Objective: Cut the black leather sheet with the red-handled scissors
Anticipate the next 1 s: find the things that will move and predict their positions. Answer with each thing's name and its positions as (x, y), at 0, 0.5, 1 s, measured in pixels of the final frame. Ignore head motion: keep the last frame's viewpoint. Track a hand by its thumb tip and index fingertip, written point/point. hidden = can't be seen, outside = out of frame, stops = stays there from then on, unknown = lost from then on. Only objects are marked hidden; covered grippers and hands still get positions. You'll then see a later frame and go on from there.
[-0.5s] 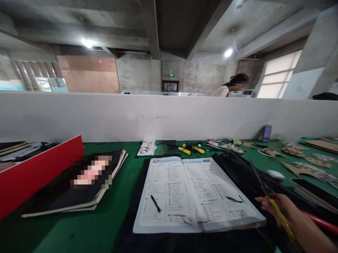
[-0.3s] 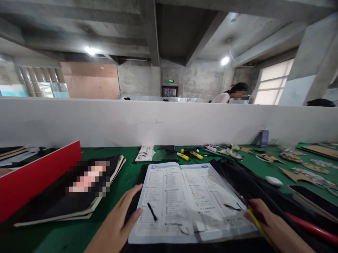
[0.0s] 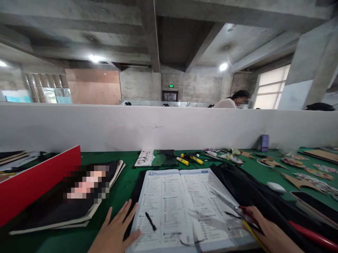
scissors with red and yellow handles: (242, 214) (239, 189) (222, 194)
left hand: (139, 232)/(137, 207) (141, 220)/(135, 202) unknown
right hand: (246, 224)/(243, 213) (235, 193)/(239, 190) (225, 200)/(226, 197)

